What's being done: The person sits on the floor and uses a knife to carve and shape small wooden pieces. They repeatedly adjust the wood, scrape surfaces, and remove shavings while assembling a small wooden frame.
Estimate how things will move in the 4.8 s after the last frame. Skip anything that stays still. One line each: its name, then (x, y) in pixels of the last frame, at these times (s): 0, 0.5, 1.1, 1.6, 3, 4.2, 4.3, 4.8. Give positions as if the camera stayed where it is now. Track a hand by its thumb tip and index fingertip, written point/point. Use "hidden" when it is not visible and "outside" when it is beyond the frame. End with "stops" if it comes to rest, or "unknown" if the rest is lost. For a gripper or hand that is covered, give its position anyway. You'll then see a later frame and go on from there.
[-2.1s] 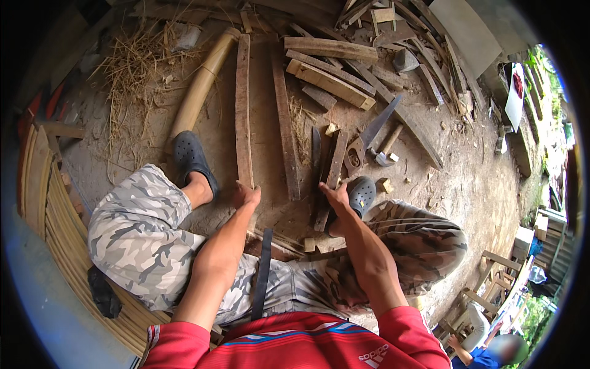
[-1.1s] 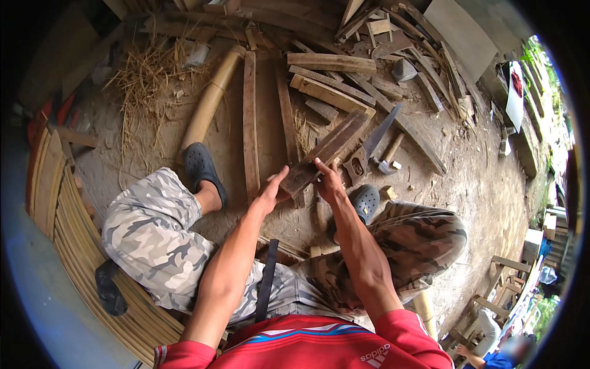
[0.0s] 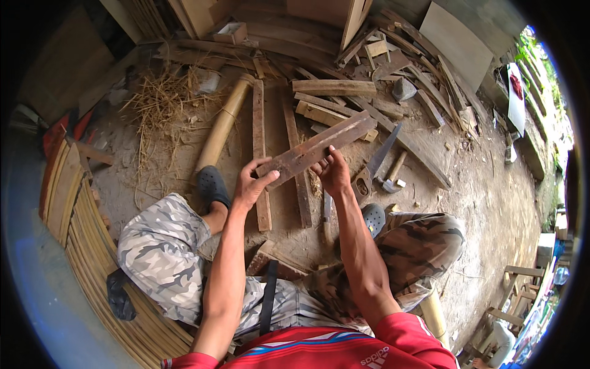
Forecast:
short dark wooden plank: (316, 149) (329, 134) (307, 158) (275, 163) (303, 212) (305, 208) stops
left hand: (277, 173)/(272, 161) (265, 174)/(259, 138) (272, 146)/(275, 134) (242, 142)/(250, 139) (260, 201)/(250, 210) (263, 207)/(262, 207) stops
right hand: (332, 146)/(323, 144) (373, 135)/(340, 119) (329, 145)/(298, 148) (283, 169)/(299, 159) (346, 195)/(345, 199) (352, 194)/(353, 198) (352, 195)/(353, 198) (359, 200)/(357, 208)

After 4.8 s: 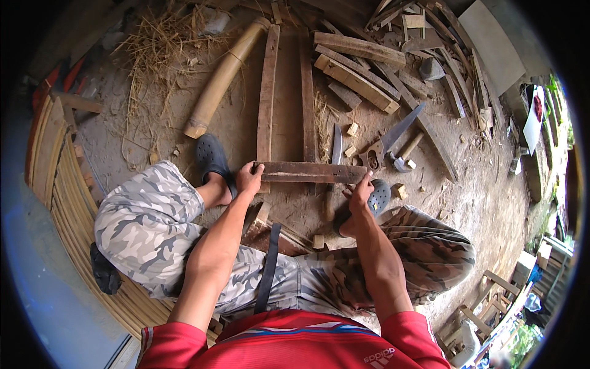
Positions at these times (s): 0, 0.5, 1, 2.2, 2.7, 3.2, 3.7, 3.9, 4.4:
left hand: (262, 164)/(257, 163) (263, 166)/(259, 169) (262, 167)/(258, 171) (235, 123)/(233, 124) (230, 111)/(224, 113) (255, 123)/(253, 127) (277, 162)/(274, 163) (279, 167)/(276, 168) (255, 164)/(249, 163)
right hand: (367, 172)/(362, 178) (301, 214)/(298, 212) (292, 218)/(292, 219) (289, 181)/(302, 172) (290, 186)/(301, 177) (290, 179)/(301, 171) (285, 162)/(289, 165) (280, 165)/(282, 167) (321, 164)/(324, 160)

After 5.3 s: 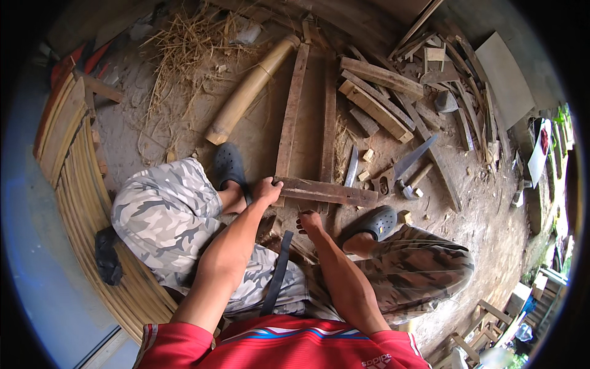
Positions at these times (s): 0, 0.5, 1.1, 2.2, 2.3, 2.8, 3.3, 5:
short dark wooden plank: (325, 192) (326, 193) (329, 192) (329, 192) (329, 192) (328, 191) (329, 196) (326, 205)
left hand: (282, 182)/(273, 182) (283, 186)/(274, 188) (287, 185)/(278, 188) (286, 183)/(275, 178) (286, 183)/(276, 179) (285, 181)/(276, 180) (272, 165)/(272, 178) (268, 178)/(266, 184)
right hand: (300, 214)/(296, 217) (337, 214)/(336, 223) (378, 195)/(373, 198) (375, 195)/(371, 198) (374, 195)/(370, 198) (346, 189)/(345, 186) (294, 211)/(292, 209) (287, 210)/(284, 207)

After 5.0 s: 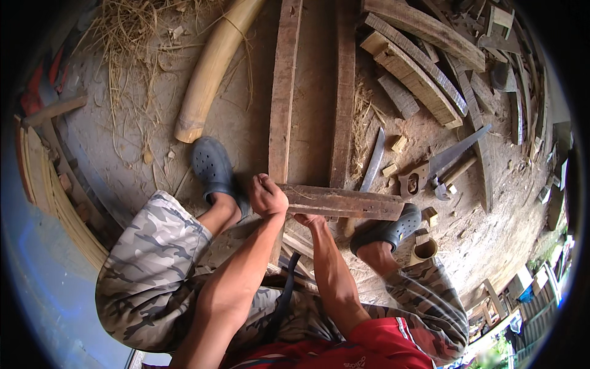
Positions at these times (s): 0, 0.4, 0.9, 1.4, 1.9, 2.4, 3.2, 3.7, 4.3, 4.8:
short dark wooden plank: (338, 203) (339, 200) (340, 197) (340, 198) (340, 199) (339, 197) (340, 197) (338, 199) (339, 198) (341, 191)
right hand: (293, 196)/(290, 192) (292, 196)/(288, 195) (290, 214)/(285, 215) (298, 188)/(293, 188) (295, 192)/(293, 188) (284, 219)/(281, 219) (291, 188)/(286, 186) (290, 192)/(286, 186) (285, 205)/(283, 202) (309, 225)/(303, 221)

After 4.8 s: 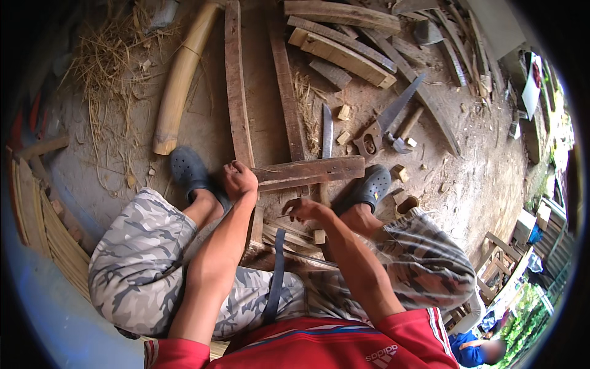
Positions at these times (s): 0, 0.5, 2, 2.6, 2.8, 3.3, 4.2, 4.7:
short dark wooden plank: (308, 173) (312, 168) (250, 153) (247, 164) (247, 165) (247, 171) (243, 172) (240, 171)
left hand: (234, 161)/(234, 167) (286, 166)/(275, 146) (242, 167)/(241, 143) (236, 175)/(240, 152) (251, 176)/(249, 149) (291, 166)/(275, 143) (299, 150)/(279, 146) (293, 145)/(276, 142)
right hand: (289, 216)/(283, 214) (346, 182)/(349, 184) (305, 168)/(316, 155) (294, 178)/(306, 154) (287, 179)/(305, 158) (284, 178)/(305, 163) (285, 179)/(301, 170) (285, 181)/(301, 172)

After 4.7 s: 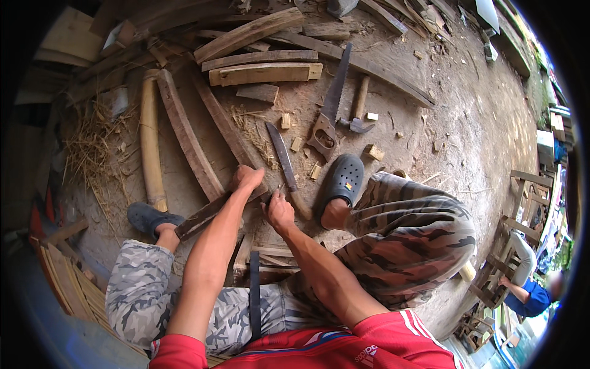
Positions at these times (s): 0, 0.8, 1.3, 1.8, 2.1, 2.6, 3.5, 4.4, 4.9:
left hand: (260, 170)/(248, 173) (260, 171)/(246, 173) (255, 188)/(236, 171) (251, 202)/(235, 178) (252, 204)/(239, 179) (253, 201)/(239, 176) (242, 208)/(238, 176) (245, 212)/(239, 177) (248, 215)/(240, 183)
right hand: (263, 205)/(278, 192) (265, 206)/(277, 192) (264, 205)/(279, 187) (269, 182)/(273, 173) (269, 180)/(276, 173) (269, 179)/(275, 172) (270, 179)/(276, 174) (273, 204)/(269, 202) (272, 200)/(269, 198)

